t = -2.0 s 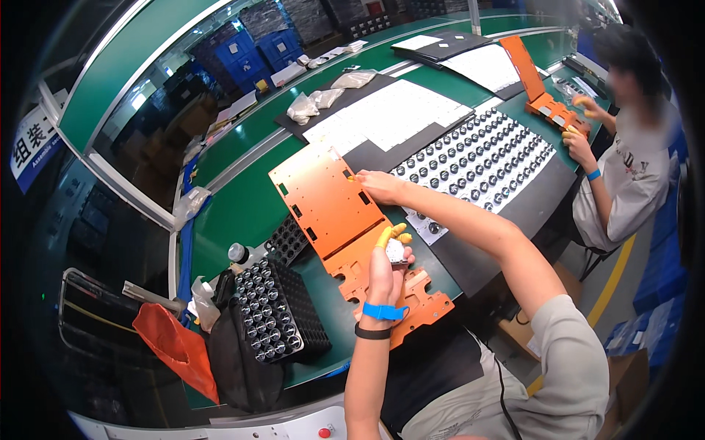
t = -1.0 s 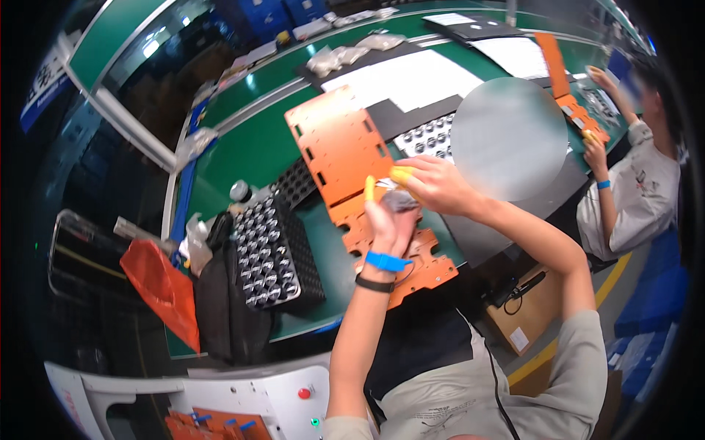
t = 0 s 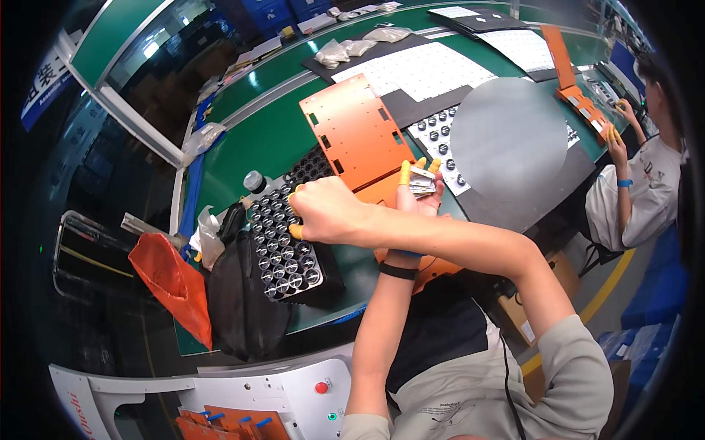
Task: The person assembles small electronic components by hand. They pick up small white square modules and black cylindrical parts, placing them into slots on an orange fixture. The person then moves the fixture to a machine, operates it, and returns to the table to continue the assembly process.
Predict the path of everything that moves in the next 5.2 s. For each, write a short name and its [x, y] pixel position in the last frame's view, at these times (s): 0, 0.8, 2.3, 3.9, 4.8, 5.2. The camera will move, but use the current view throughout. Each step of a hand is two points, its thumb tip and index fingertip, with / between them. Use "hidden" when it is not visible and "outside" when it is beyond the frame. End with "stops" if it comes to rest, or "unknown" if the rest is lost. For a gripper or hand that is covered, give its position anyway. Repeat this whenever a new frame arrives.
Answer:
stack of white square modules: [422, 183] [422, 190] [420, 183] [383, 291] [376, 283] [368, 282]
white square module: hidden [428, 176] [429, 178] [419, 187] stops
white square module: hidden hidden hidden [382, 283] [373, 266] [378, 269]
black cylindrical part: hidden hidden hidden [310, 202] [373, 255] [385, 260]
left hand: [404, 162]/[422, 159] [417, 166]/[430, 159] [447, 174]/[443, 165] [366, 288]/[381, 260] [358, 271]/[379, 252] [373, 275]/[370, 240]
right hand: [298, 228]/[311, 213] [445, 174]/[441, 166] [447, 194]/[457, 185] [307, 213]/[319, 200] [385, 262]/[382, 248] [397, 265]/[382, 251]

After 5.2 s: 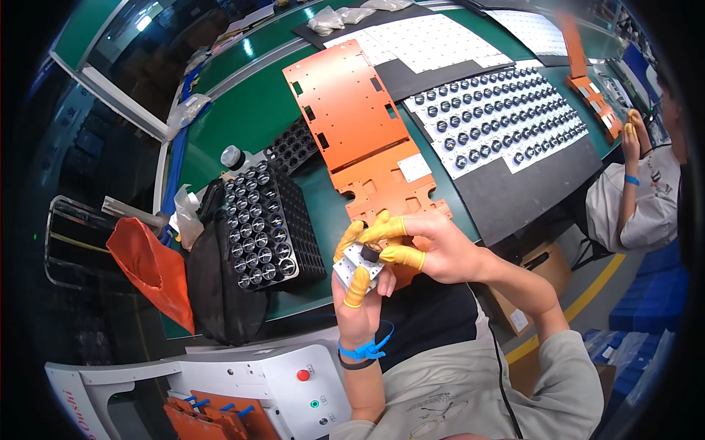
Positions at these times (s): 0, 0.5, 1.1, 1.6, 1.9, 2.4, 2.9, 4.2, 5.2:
stack of white square modules: [351, 275] [354, 282] [378, 270] [411, 247] [421, 246] [413, 250] [381, 279] [342, 299] [360, 301]
white square module: [362, 261] [366, 269] [383, 247] [410, 223] [413, 214] [435, 194] [430, 197] stops
black cylindrical part: [371, 252] [374, 264] [386, 243] hidden hidden hidden hidden hidden hidden
black cylindrical part: hidden hidden hidden hidden hidden hidden hidden [291, 170] [373, 275]
left hand: [356, 269]/[355, 226] [368, 276]/[360, 229] [401, 247]/[375, 219] [417, 240]/[402, 203] [425, 239]/[408, 201] [421, 240]/[407, 214] [404, 271]/[394, 246] [351, 292]/[345, 252] [371, 298]/[351, 251]
right hand: [384, 259]/[368, 242] [390, 267]/[373, 250] [410, 262]/[384, 232] [415, 237]/[413, 221] [420, 221]/[421, 207] [440, 190]/[464, 200] [439, 191]/[464, 197] [279, 187]/[290, 176] [385, 283]/[368, 263]

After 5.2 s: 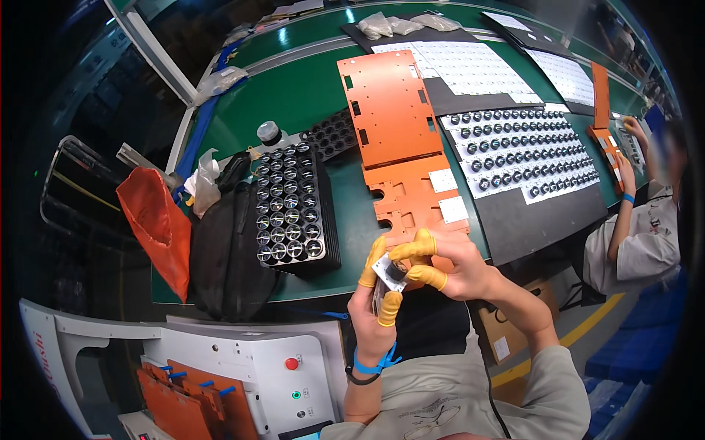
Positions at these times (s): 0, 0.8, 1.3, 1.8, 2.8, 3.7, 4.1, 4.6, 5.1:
stack of white square modules: [380, 293] [384, 293] [411, 271] [382, 265] [369, 280] [442, 286] [461, 287] [462, 288] [418, 291]
white square module: [389, 273] [395, 270] [462, 216] [462, 243] [462, 244] [461, 245] [459, 246] [460, 249] [463, 242]
left hand: [395, 290]/[377, 244] [419, 279]/[381, 239] [431, 252]/[407, 223] [401, 245]/[394, 228] [382, 263]/[382, 257] [434, 279]/[442, 259] [452, 286]/[451, 279] [446, 289]/[456, 263] [434, 278]/[433, 270]
right hand: [408, 279]/[396, 256] [411, 280]/[405, 254] [468, 220]/[473, 215] [469, 242]/[488, 251] [466, 249]/[489, 251] [466, 247]/[482, 251] [465, 242]/[475, 258] [466, 244]/[481, 260] [458, 237]/[475, 236]

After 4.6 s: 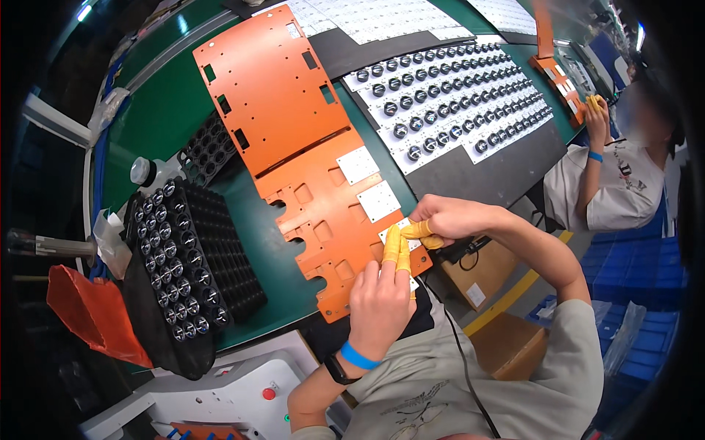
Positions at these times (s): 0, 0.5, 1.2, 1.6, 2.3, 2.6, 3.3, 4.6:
stack of white square modules: [413, 285] [358, 320] [310, 345] [302, 346] [309, 351] [316, 352] [345, 344] [300, 294]
white square module: hidden hidden [290, 346] [290, 347] [310, 350] [312, 353] [341, 353] [323, 278]
black cylindrical part: hidden hidden [180, 172] [260, 329] [323, 329] [330, 330] [342, 326] hidden
left hand: [394, 289]/[398, 259] [372, 302]/[369, 291] [269, 329]/[307, 294] [282, 348]/[292, 288] [320, 350]/[298, 288] [338, 347]/[288, 296] [315, 345]/[344, 278] [313, 277]/[302, 282]
right hand: [406, 230]/[428, 244] [391, 242]/[413, 232] [181, 185]/[180, 165] [276, 339]/[249, 314] [341, 331]/[318, 320] [349, 334]/[330, 320] [354, 335]/[337, 317] [393, 291]/[391, 276]

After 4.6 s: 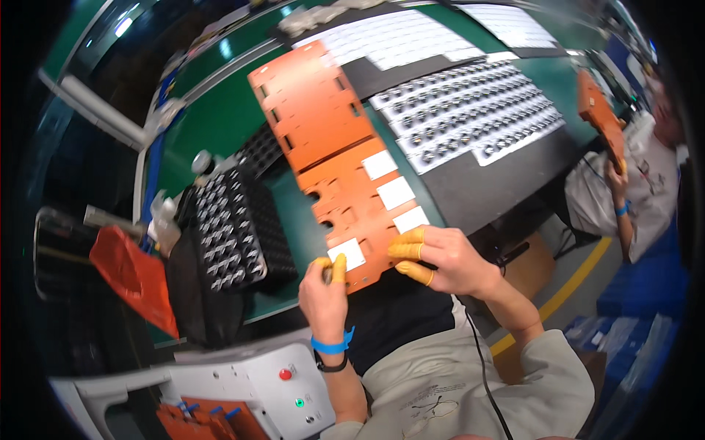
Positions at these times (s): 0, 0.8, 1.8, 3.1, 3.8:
orange hinged fixture: [600, 115] [582, 197] [509, 178] outside [281, 385]
left hand: [341, 260]/[331, 266] [330, 269]/[321, 251] [331, 255]/[320, 241] outside/[243, 421] [235, 438]/[243, 426]
right hand: [405, 266]/[402, 251] [599, 224]/[592, 212] [557, 215]/[531, 187] [352, 330]/[315, 326] [393, 310]/[351, 300]

